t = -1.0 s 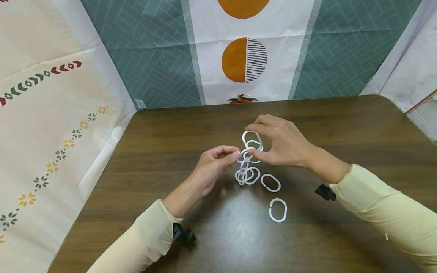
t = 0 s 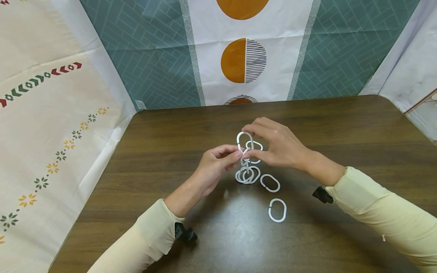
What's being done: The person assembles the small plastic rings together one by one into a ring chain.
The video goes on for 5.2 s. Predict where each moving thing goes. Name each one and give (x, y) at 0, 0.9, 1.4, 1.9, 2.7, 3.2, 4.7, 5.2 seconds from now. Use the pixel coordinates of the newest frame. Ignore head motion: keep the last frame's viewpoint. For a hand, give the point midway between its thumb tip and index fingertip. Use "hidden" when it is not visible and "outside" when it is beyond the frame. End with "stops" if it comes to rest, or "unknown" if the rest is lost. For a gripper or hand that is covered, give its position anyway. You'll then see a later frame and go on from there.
white plastic ring: (245, 143) (241, 142) (242, 143) (241, 143) (241, 145) (242, 146) (247, 155) (248, 160)
white plastic ring: (270, 183) (270, 183) (270, 183) (270, 183) (270, 182) (272, 163) (250, 147) (251, 151)
left hand: (240, 152) (232, 148) (232, 148) (232, 148) (233, 149) (233, 149) (237, 155) (238, 158)
right hand: (242, 145) (263, 154) (266, 174) (268, 182) (266, 183) (268, 165) (248, 149) (247, 152)

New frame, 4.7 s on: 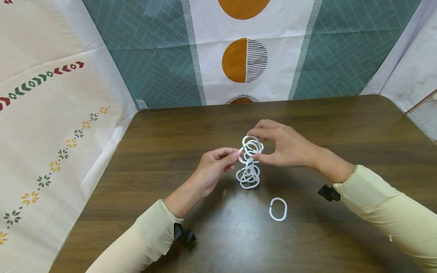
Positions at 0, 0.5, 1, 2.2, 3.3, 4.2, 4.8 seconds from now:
white plastic ring: (251, 146) (252, 150) (252, 152) (251, 147) (241, 143) stops
right hand: (249, 148) (248, 151) (248, 153) (248, 148) (257, 149) (269, 189) (273, 207)

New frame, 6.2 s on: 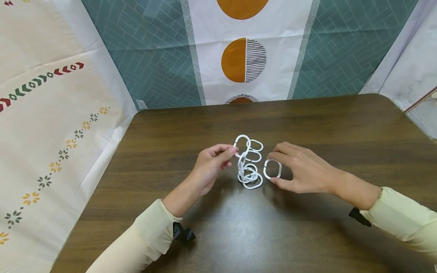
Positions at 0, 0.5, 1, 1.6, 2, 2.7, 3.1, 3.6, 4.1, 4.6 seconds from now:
white plastic ring: (242, 146) (244, 148) (245, 152) (248, 158) (246, 155) hidden hidden hidden hidden hidden
white plastic ring: (272, 169) (268, 160) (254, 149) (252, 152) (253, 158) (253, 151) (249, 149) (242, 146) stops
right hand: (268, 169) (263, 160) (249, 150) (247, 156) (249, 160) (248, 153) (244, 151) (245, 145) (255, 139) (256, 139)

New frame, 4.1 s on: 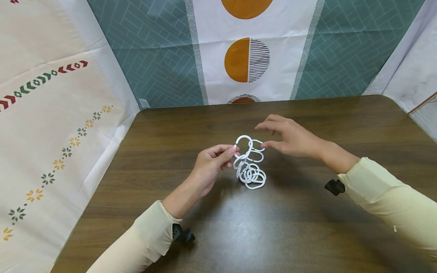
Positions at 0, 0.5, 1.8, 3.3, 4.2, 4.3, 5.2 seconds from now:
white plastic ring: (244, 146) (244, 147) (242, 149) (247, 150) (246, 151) (246, 151) (245, 156)
white plastic ring: (257, 146) (257, 146) (260, 146) (257, 131) (246, 144) (246, 144) (245, 141)
right hand: (258, 139) (259, 139) (257, 146) (252, 134) (241, 146) (242, 147) (240, 143)

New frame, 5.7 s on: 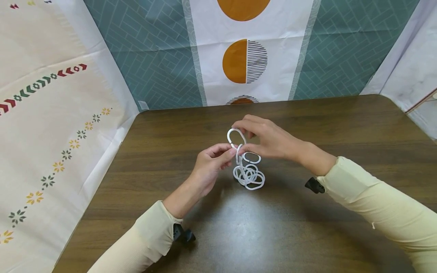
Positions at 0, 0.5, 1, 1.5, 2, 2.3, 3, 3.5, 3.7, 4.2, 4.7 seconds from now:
white plastic ring: (236, 139) (233, 140) (235, 141) (236, 143) (237, 144) (237, 145) (238, 146) (239, 147) (240, 147) (244, 151) (244, 154)
white plastic ring: (252, 157) (252, 157) (252, 157) (252, 157) (252, 157) (252, 157) (257, 158) (257, 142) (259, 137) (249, 142) (244, 148)
right hand: (235, 142) (248, 141) (251, 146) (250, 153) (249, 156) (249, 160) (252, 159) (252, 142) (253, 138) (243, 143) (239, 150)

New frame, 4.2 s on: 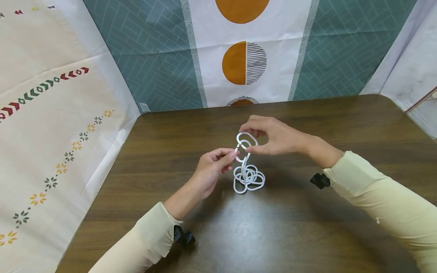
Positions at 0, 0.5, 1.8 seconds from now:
white plastic ring: (243, 151) (243, 155) (242, 160)

